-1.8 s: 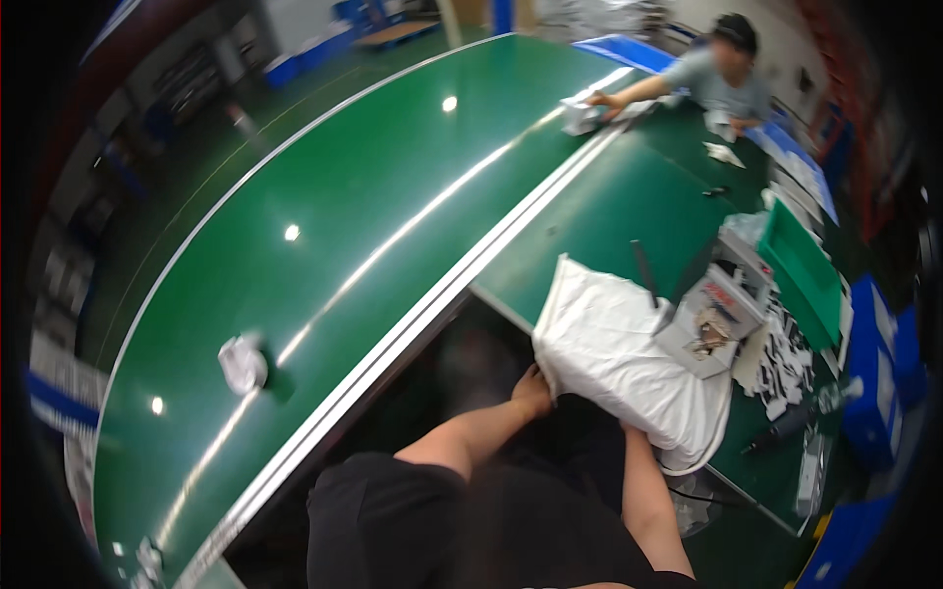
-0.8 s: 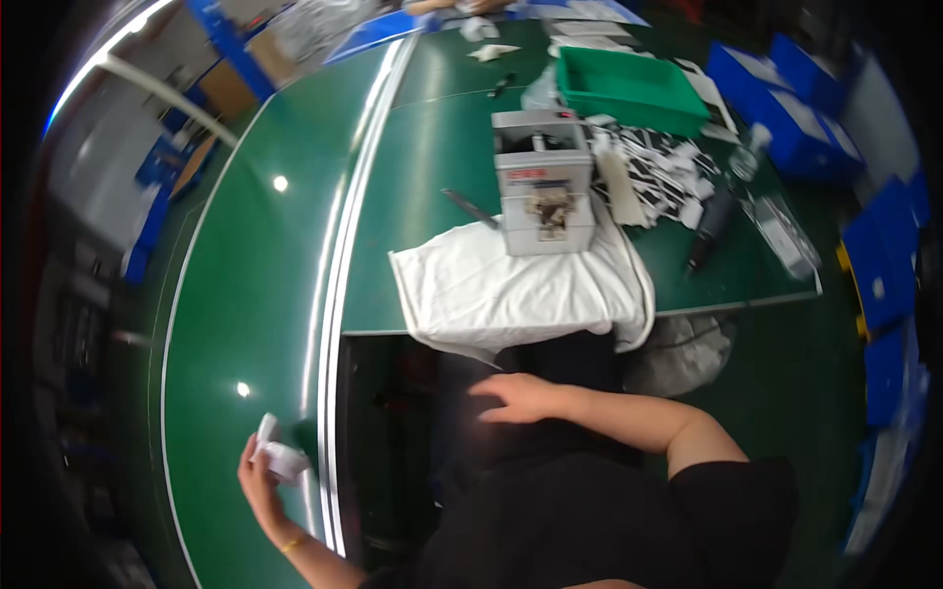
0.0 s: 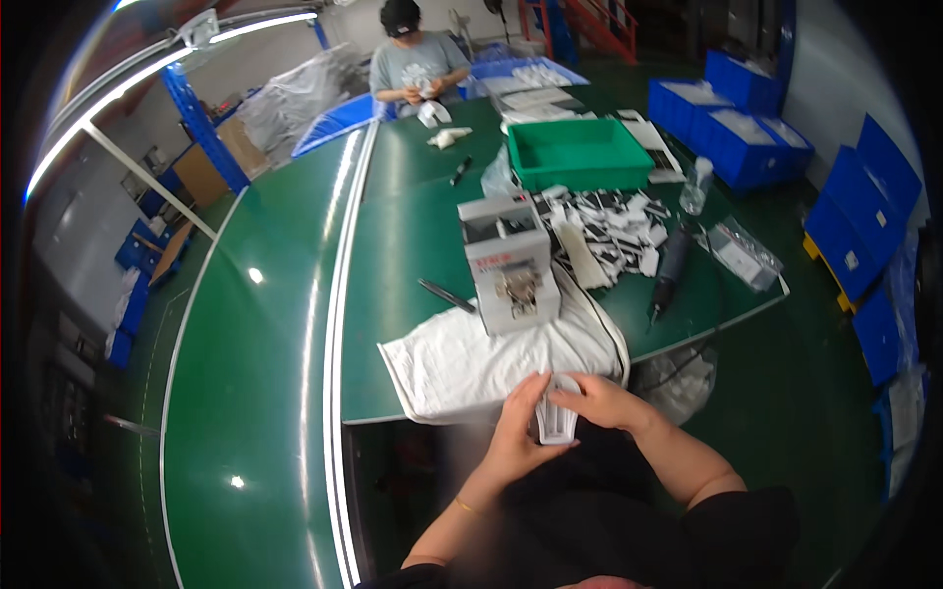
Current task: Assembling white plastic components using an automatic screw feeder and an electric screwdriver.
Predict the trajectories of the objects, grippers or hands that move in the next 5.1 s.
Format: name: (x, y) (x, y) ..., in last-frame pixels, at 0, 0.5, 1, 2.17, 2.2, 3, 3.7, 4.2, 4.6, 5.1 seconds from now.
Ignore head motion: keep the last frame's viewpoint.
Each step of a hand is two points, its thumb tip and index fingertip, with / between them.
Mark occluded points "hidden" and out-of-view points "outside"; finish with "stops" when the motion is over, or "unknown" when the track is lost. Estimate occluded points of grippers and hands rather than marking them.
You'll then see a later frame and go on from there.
white plastic device housing: (557, 411) (568, 408) (543, 398) (548, 410) (548, 410) (556, 418) (544, 415) (537, 396) (527, 384) (528, 383)
white plastic battery cover: hidden hidden (602, 227) (557, 415) (556, 415) (559, 425) (546, 426) (537, 403) (530, 390) (530, 391)
dark electric screwdriver: (670, 267) (670, 267) (670, 267) (670, 267) (670, 267) (670, 267) (670, 267) (670, 267) (674, 265) (658, 232)
left hand: (570, 442)/(544, 374) (587, 447)/(537, 365) (571, 437)/(504, 360) (574, 448)/(512, 370) (575, 448)/(513, 370) (575, 454)/(518, 376) (539, 424)/(500, 374) (560, 429)/(521, 368) (552, 411)/(520, 360) (552, 412)/(535, 369)
right hand: (553, 399)/(546, 384) (594, 233)/(606, 235) (620, 229)/(612, 213) (562, 398)/(559, 380) (561, 399)/(558, 380) (559, 411)/(559, 359) (556, 419)/(550, 363) (551, 393)/(541, 342) (663, 260)/(688, 247) (668, 223)/(652, 197)

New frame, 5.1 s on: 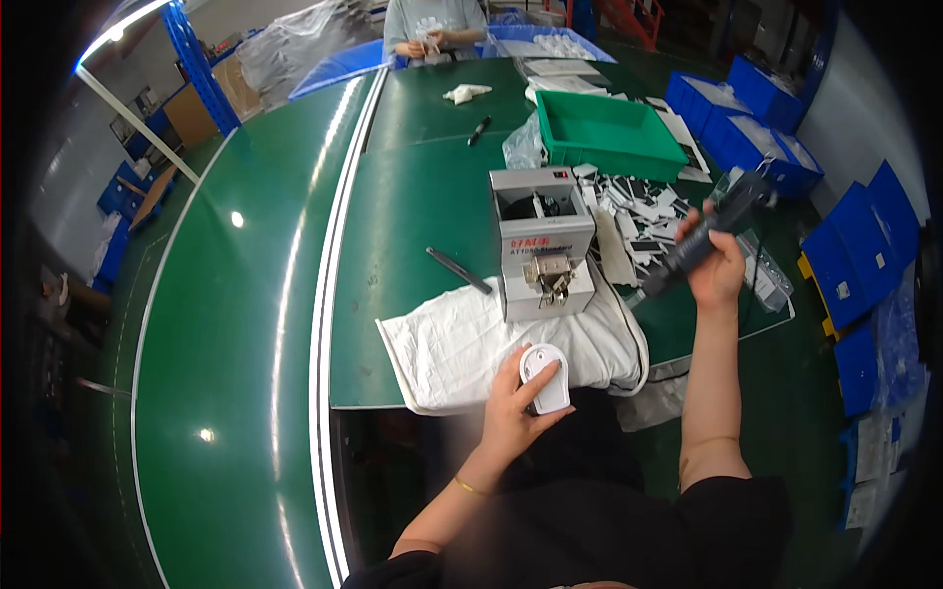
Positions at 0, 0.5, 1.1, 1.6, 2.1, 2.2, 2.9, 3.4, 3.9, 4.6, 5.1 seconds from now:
white plastic device housing: (545, 377) (541, 371) (538, 372) (536, 372) (535, 374) (535, 374) (541, 376) (555, 374) (537, 383) (280, 301) (284, 273)
dark electric screwdriver: (701, 240) (604, 190) (613, 204) (615, 281) (594, 272) (595, 273) (592, 260) (714, 265) (690, 258) (706, 259) (706, 259)
left hand: (567, 410)/(557, 365) (567, 411)/(561, 367) (567, 415)/(561, 366) (568, 413)/(562, 366) (568, 413)/(562, 365) (567, 413)/(562, 366) (566, 412)/(557, 365) (565, 402)/(566, 367) (494, 408)/(516, 382) (301, 317)/(275, 317) (440, 408)/(432, 399)
right hand: (715, 234)/(701, 202) (574, 222)/(587, 162) (570, 206)/(582, 168) (559, 304)/(575, 253) (544, 302)/(558, 255) (547, 301)/(560, 254) (546, 297)/(553, 247) (698, 249)/(706, 245) (683, 236)/(701, 234) (605, 316)/(605, 305) (530, 437)/(528, 423)

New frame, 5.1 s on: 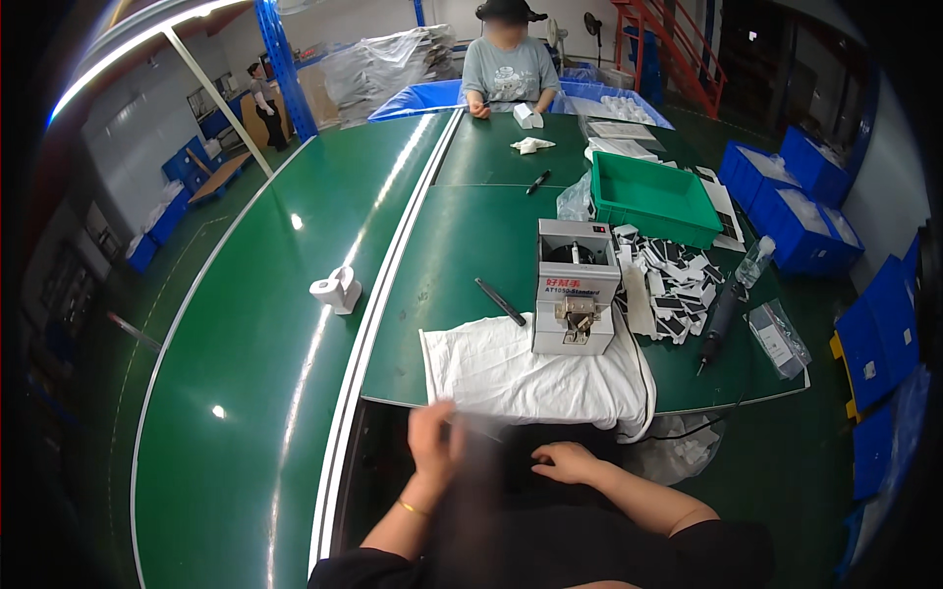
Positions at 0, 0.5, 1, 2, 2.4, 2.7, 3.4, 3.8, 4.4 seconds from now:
left hand: (457, 416)/(452, 405) (492, 437)/(472, 422) (495, 437)/(475, 415) stops

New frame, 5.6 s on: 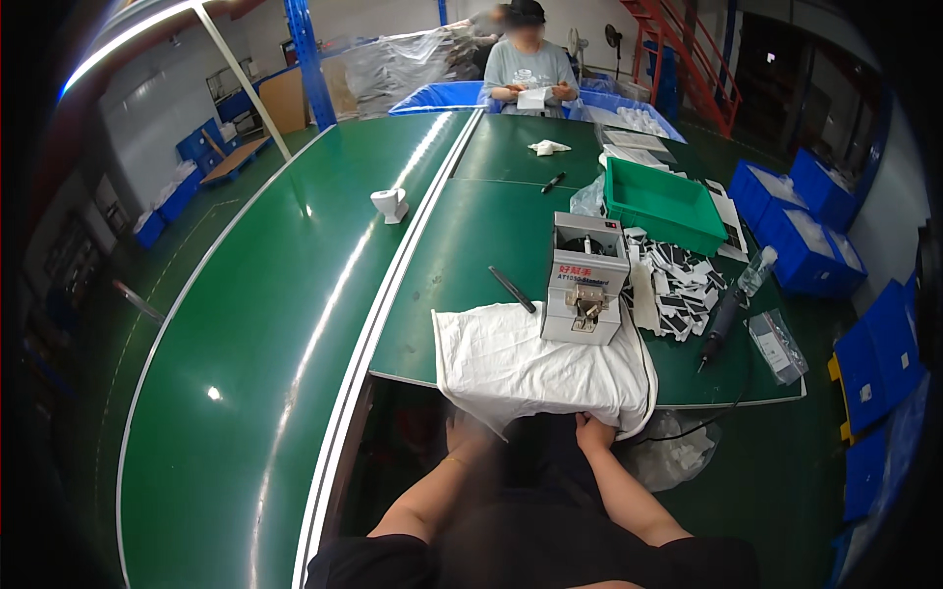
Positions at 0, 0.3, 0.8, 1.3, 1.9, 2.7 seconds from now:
right hand: (577, 416)/(587, 413) (583, 410)/(593, 408) (589, 409)/(597, 403) (593, 409)/(599, 404) (583, 421)/(587, 421) (548, 399)/(548, 380)

